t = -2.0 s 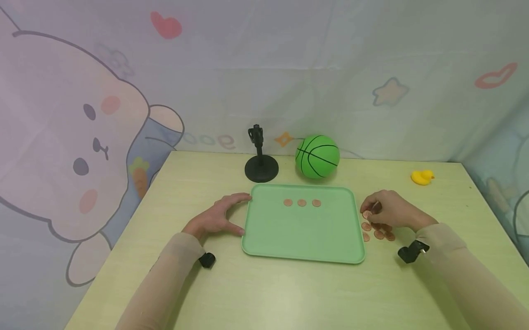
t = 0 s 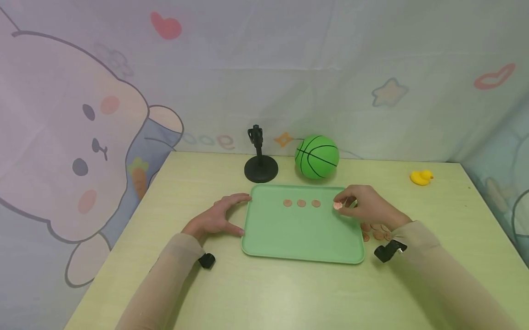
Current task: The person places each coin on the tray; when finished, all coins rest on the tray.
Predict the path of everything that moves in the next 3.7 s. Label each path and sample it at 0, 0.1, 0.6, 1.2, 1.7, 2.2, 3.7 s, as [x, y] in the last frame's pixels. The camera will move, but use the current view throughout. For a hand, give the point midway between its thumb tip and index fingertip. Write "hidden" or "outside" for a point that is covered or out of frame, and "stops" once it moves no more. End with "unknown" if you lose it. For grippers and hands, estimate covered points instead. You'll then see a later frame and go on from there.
copper coin: [337, 205] [331, 205] [305, 209] [293, 216] [292, 215] [288, 214] [288, 214]
right hand: [330, 204] [324, 204] [299, 207] [289, 214] [288, 213] [286, 212] [328, 203]

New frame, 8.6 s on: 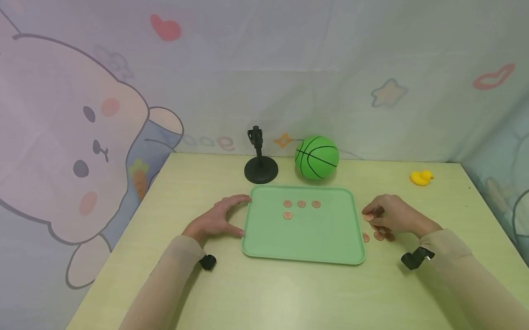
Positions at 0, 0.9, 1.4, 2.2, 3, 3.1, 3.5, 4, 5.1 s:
copper coin: [368, 217] [367, 209] [348, 209] [321, 213] [306, 218] [306, 218] [304, 216] stops
right hand: [357, 214] [356, 209] [339, 207] [313, 211] [301, 216] [301, 216] [300, 214] [298, 212] [325, 207]

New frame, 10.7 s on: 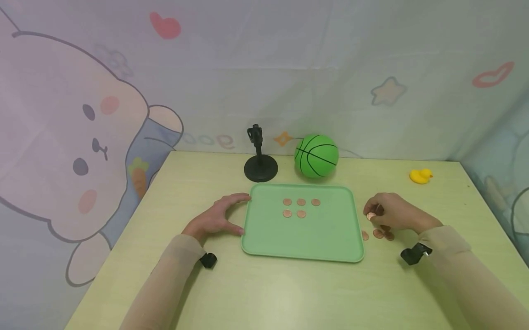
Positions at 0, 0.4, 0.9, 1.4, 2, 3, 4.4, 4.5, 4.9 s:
copper coin: [370, 216] [371, 216] [374, 217] [371, 212] [352, 208] [318, 214] stops
right hand: [358, 213] [359, 214] [361, 214] [360, 212] [343, 206] [315, 214] [310, 210] [314, 209] [334, 207]

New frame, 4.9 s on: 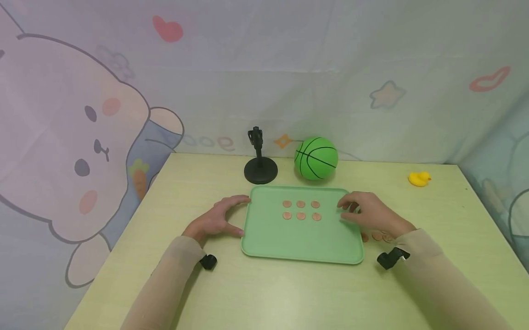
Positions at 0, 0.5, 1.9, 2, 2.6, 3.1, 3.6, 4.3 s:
copper coin: [365, 238] [365, 238] [364, 233] [365, 231] [365, 227] [365, 226] stops
right hand: [333, 209] [355, 217] [355, 229] [355, 227] [357, 224] stops

